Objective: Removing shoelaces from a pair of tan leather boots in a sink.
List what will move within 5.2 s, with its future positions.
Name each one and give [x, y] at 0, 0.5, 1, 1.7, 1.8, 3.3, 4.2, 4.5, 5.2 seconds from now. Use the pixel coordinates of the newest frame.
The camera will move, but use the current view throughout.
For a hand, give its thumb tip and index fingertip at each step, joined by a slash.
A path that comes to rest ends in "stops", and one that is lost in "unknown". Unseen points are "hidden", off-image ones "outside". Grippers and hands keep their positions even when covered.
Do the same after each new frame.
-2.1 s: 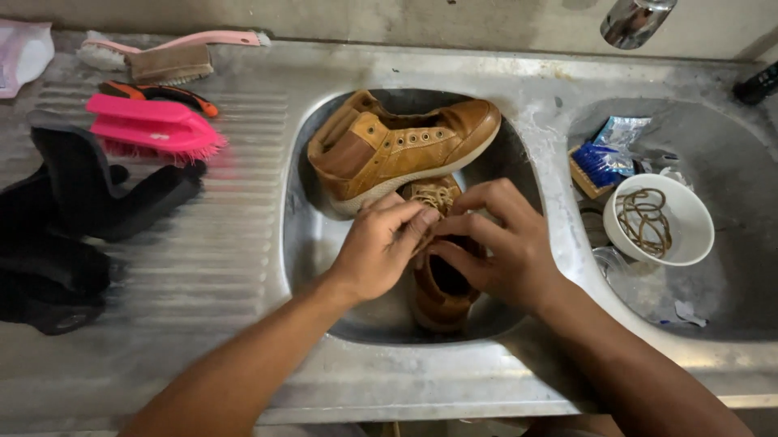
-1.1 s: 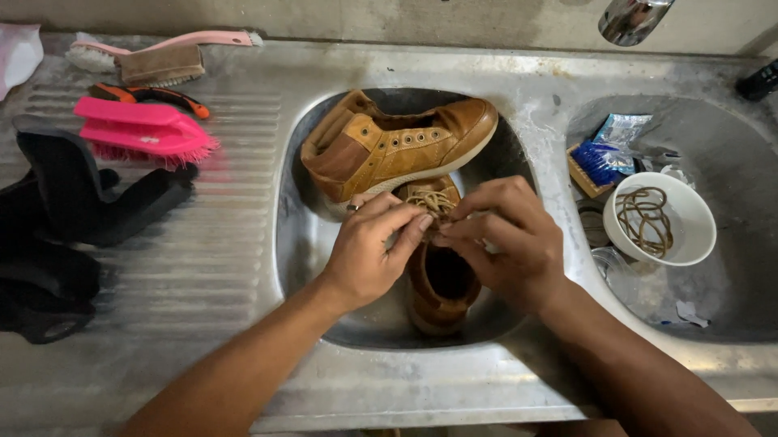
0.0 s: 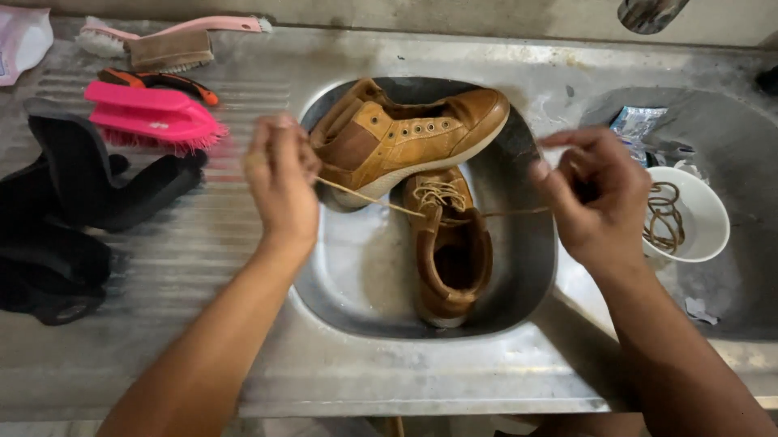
tan leather boot: [449, 246] [448, 249] [443, 248] [442, 251] [441, 251] [435, 253] [434, 253] [430, 242] [437, 239]
tan shoelace: [439, 200] [443, 195] [438, 194] [437, 200] [434, 196] [451, 199] [454, 207] [438, 211] [466, 220]
left hand: [289, 124]/[296, 141] [450, 237]/[424, 191] [417, 248]/[417, 219] [409, 227]/[414, 213] [414, 221]/[418, 207] [433, 202]/[428, 213] [413, 237]/[425, 224] [408, 221]/[425, 220] [391, 238]/[435, 219]
right hand: [532, 164]/[552, 142] [457, 243]/[457, 221] [440, 244]/[446, 229] [457, 223]/[459, 185] [448, 228]/[445, 197] [440, 238]/[459, 191] [444, 214]/[440, 195] [436, 218]/[434, 205] [539, 166]/[502, 163]

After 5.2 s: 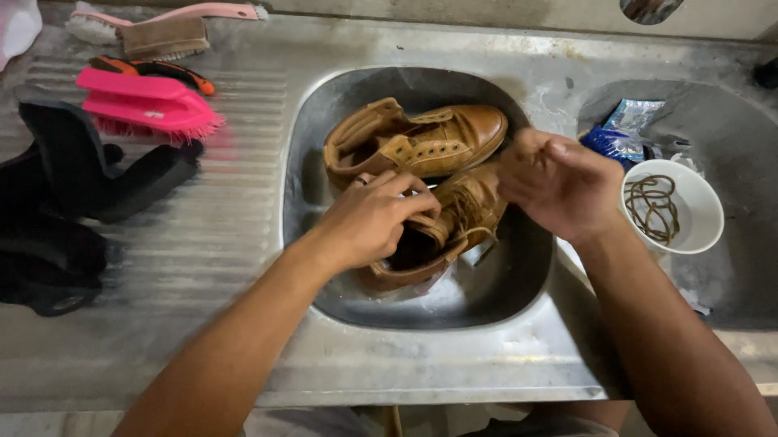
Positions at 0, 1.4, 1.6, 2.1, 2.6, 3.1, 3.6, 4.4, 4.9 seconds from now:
tan shoelace: [467, 209] [454, 204] [460, 201] [464, 189] [455, 184] [456, 186] [478, 191] [457, 188] [464, 182]
left hand: [391, 228]/[435, 208] [406, 205]/[423, 181] [466, 248]/[446, 228] [434, 252]/[445, 215] [435, 243]/[432, 197] [434, 250]/[433, 209] [412, 235]/[429, 199] [430, 230]/[422, 206] [448, 254]/[421, 210]
right hand: [540, 154]/[503, 151] [467, 216]/[465, 200] [479, 266]/[469, 257] [482, 198]/[478, 166] [440, 217]/[441, 215] [438, 217]/[440, 213] [578, 161]/[561, 148] [441, 220]/[452, 217] [466, 203]/[460, 201]

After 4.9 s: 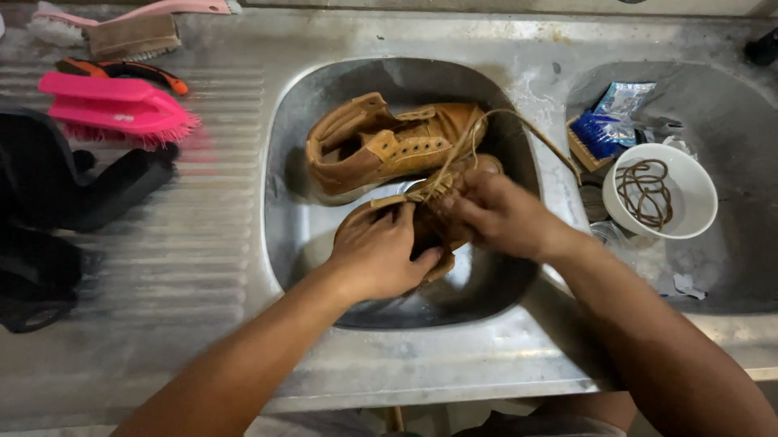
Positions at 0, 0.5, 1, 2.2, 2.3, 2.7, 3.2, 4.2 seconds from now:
tan leather boot: [428, 221] [431, 219] [426, 217] [429, 237] [429, 238] [434, 221] [437, 215] [437, 212]
tan shoelace: [452, 176] [458, 190] [463, 190] [468, 185] [468, 182] [464, 204] [496, 221] [467, 186]
left hand: [438, 252]/[409, 207] [442, 254]/[403, 208] [442, 256]/[405, 205] [441, 277]/[415, 237] [444, 279]/[416, 242] [449, 269]/[418, 243] [455, 269]/[428, 224] [449, 260]/[421, 199]
right hand: [455, 198]/[450, 196] [561, 165]/[542, 186] [711, 176]/[611, 140] [439, 213]/[454, 231] [429, 212]/[446, 214] [500, 202]/[458, 196] [755, 98]/[769, 128] [453, 209]/[464, 199]

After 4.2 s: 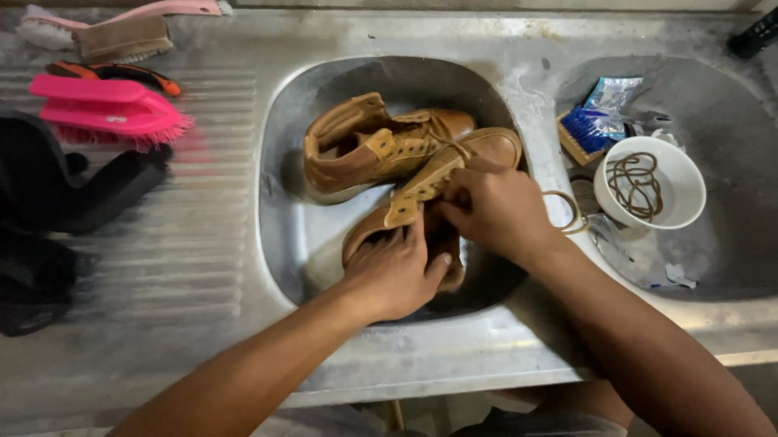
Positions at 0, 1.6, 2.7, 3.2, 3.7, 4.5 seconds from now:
tan shoelace: [459, 182] [487, 197] [461, 171] [468, 184] [469, 179] [483, 188]
right hand: [447, 206]/[457, 196] outside [454, 197]/[464, 190] [474, 173]/[476, 184] [465, 171]/[456, 188] [548, 147]/[541, 148]

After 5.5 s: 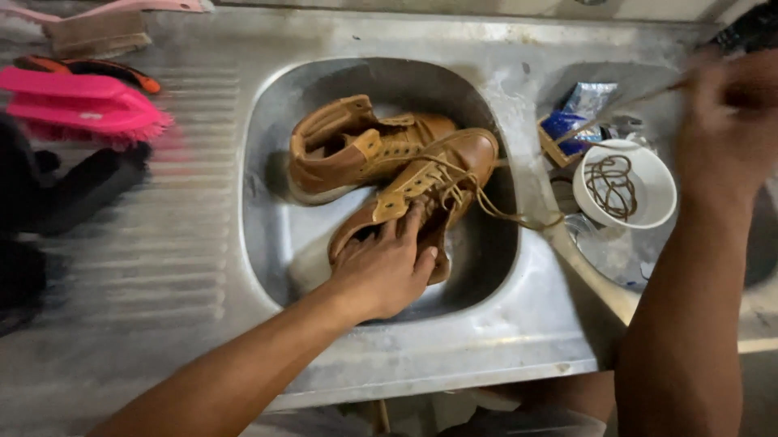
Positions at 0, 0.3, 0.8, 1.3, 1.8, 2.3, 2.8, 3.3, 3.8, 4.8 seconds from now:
tan shoelace: [472, 182] [464, 182] [454, 170] [460, 179] [458, 183] [474, 191] [469, 192] [470, 175] [457, 164] [511, 171]
left hand: [436, 245]/[419, 197] [434, 249]/[416, 203] [431, 247]/[409, 197] [427, 248]/[401, 189] [429, 244]/[402, 186] [433, 243]/[406, 186] stops
right hand: [648, 72]/[664, 79] [472, 159]/[479, 148] [438, 186]/[443, 180] [466, 154]/[471, 139] [462, 230]/[458, 237] [757, 175]/[776, 96] [504, 141]/[553, 75] [489, 137]/[506, 95] [449, 196]/[458, 188] [721, 64]/[707, 76]

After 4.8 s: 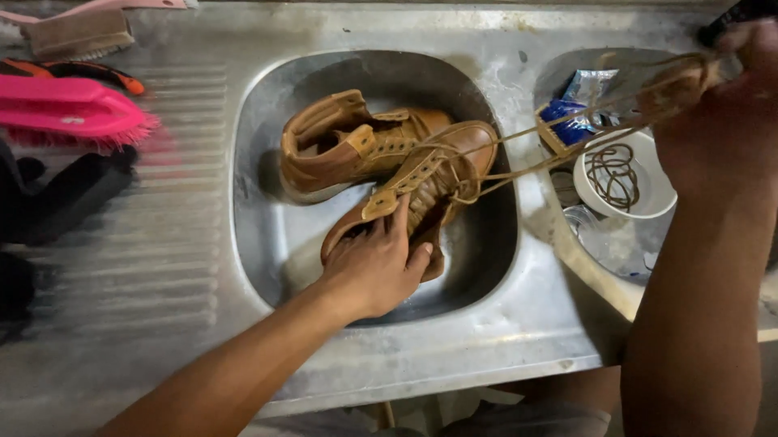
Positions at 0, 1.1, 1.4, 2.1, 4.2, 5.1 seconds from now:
tan shoelace: [511, 164] [484, 161] [485, 156] [490, 168] [517, 202] [462, 189]
left hand: [430, 245]/[404, 189] [423, 236]/[404, 193] [417, 228]/[404, 193] [419, 232]/[415, 213] [419, 233]/[405, 203] [419, 234]/[405, 204]
right hand: [726, 46]/[711, 59] [459, 221]/[463, 213] [445, 199]/[449, 191] [751, 96]/[733, 98] [671, 118]/[661, 103] [458, 208]/[466, 196]

